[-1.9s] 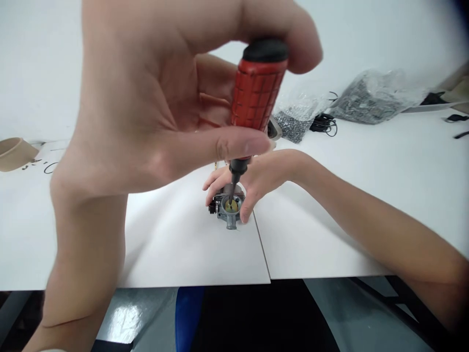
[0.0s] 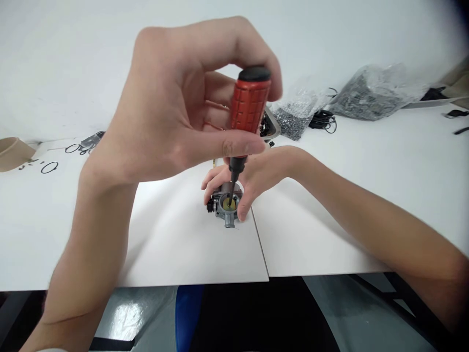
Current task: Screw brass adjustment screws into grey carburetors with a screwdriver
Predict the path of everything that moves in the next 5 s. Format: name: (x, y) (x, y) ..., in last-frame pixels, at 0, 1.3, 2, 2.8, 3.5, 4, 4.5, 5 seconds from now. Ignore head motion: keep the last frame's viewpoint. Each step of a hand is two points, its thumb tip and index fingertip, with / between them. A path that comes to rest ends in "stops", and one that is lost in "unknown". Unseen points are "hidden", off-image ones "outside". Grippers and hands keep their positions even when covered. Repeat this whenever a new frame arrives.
red-handled screwdriver: (244, 132) (236, 138) (238, 138) (242, 140) (241, 143) (239, 144) (238, 138) (242, 139)
right hand: (240, 220)/(206, 203) (240, 220)/(208, 205) (241, 220)/(210, 205) (241, 220)/(211, 201) (242, 218)/(216, 193) (242, 220)/(211, 204) stops

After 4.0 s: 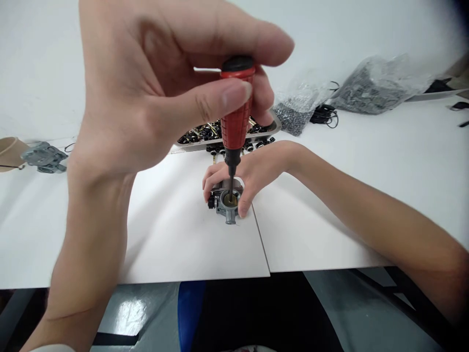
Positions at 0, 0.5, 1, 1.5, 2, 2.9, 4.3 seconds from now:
red-handled screwdriver: hidden (235, 129) (239, 127) (245, 126) (241, 126) (237, 133) (244, 133)

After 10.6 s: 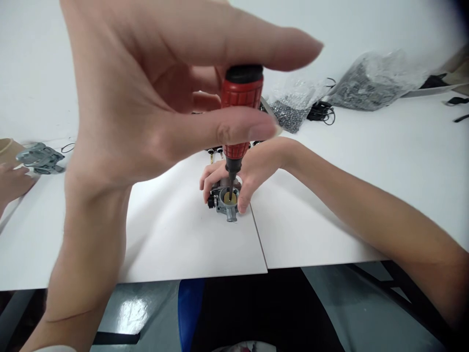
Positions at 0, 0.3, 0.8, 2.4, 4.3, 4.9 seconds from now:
red-handled screwdriver: (237, 134) (248, 135) (244, 138) (237, 130) (132, 91) (172, 131)
right hand: (240, 214)/(208, 195) (240, 218)/(207, 201) (240, 216)/(210, 201) (240, 213)/(207, 201) (253, 214)/(212, 203) (258, 214)/(215, 202)

